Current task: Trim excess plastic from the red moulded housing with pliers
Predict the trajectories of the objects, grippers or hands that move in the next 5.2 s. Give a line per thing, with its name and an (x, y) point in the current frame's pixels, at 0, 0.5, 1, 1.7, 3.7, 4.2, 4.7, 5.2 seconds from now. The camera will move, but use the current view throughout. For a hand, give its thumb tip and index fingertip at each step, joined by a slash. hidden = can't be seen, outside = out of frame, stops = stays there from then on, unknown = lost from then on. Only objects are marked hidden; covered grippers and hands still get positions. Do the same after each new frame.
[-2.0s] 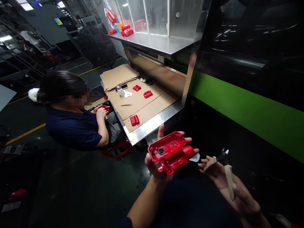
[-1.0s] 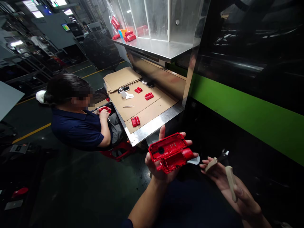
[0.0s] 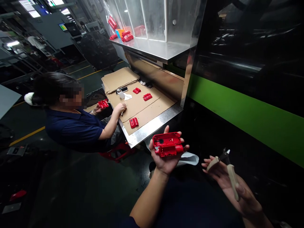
red moulded plastic housing: (134, 122) (134, 122) (134, 122) (134, 122) (134, 122) (134, 118) (154, 148) (177, 169)
beige-handled cutting pliers: (226, 166) (226, 167) (224, 166) (224, 168) hidden hidden hidden (204, 180)
left hand: (153, 138)/(169, 127) (151, 139)/(168, 127) (150, 139)/(166, 127) (150, 141)/(167, 128) (147, 134)/(147, 127) (137, 119)/(135, 112) (136, 154)/(145, 127) (168, 187)/(172, 141)

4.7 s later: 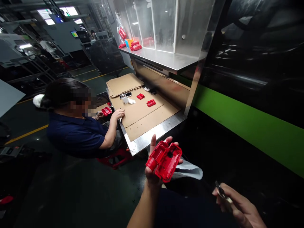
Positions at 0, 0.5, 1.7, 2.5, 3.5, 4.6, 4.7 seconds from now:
red moulded plastic housing: (164, 161) (191, 187) (203, 192) (189, 184) (191, 186) (201, 194) (196, 184)
beige-handled cutting pliers: hidden (221, 202) (212, 194) (231, 171) (212, 210) (213, 204) (220, 196)
left hand: (146, 167)/(153, 136) (183, 209)/(183, 154) outside/(196, 161) (179, 199)/(181, 155) (167, 168)/(194, 154) (181, 171)/(207, 166) (177, 166)/(198, 159)

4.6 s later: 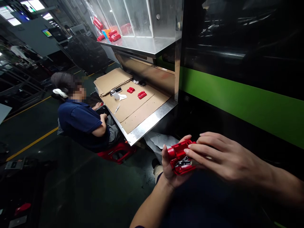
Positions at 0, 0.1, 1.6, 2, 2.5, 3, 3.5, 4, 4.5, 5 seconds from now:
red moulded plastic housing: (181, 157) (177, 151) (165, 145) (163, 151) (168, 160) (173, 159) (174, 165) (177, 162) (176, 158) (170, 149)
beige-handled cutting pliers: (190, 162) (195, 155) (211, 139) (191, 147) (181, 150) (181, 151) (181, 156) (187, 155) (197, 149) (196, 166)
left hand: (164, 143)/(188, 137) (161, 140)/(180, 132) (140, 148)/(160, 128) (148, 175)/(153, 135) (179, 189)/(154, 142) (194, 188)/(158, 145) (196, 188)/(165, 156) (184, 194)/(166, 146) (152, 164)/(169, 136) (158, 154)/(157, 134)
right hand: (200, 159)/(188, 150) (201, 158)/(191, 143) (211, 143)/(205, 136) (189, 151)/(185, 141) (179, 152)/(178, 144) (179, 152)/(176, 145) (178, 154)/(175, 151) (184, 154)/(186, 157) (192, 146)/(191, 144) (199, 157)/(193, 160)

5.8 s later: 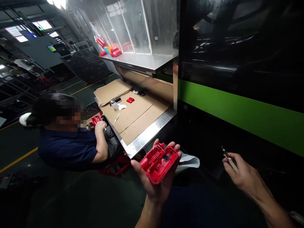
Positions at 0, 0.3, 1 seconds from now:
red moulded plastic housing: (159, 162) (139, 157) (90, 138)
beige-handled cutting pliers: (230, 161) (202, 164) (143, 139)
left hand: (130, 160)/(159, 141) (112, 159)/(139, 138) (72, 141)/(99, 127)
right hand: (223, 162)/(223, 158) (202, 166)/(203, 158) (144, 141)/(145, 133)

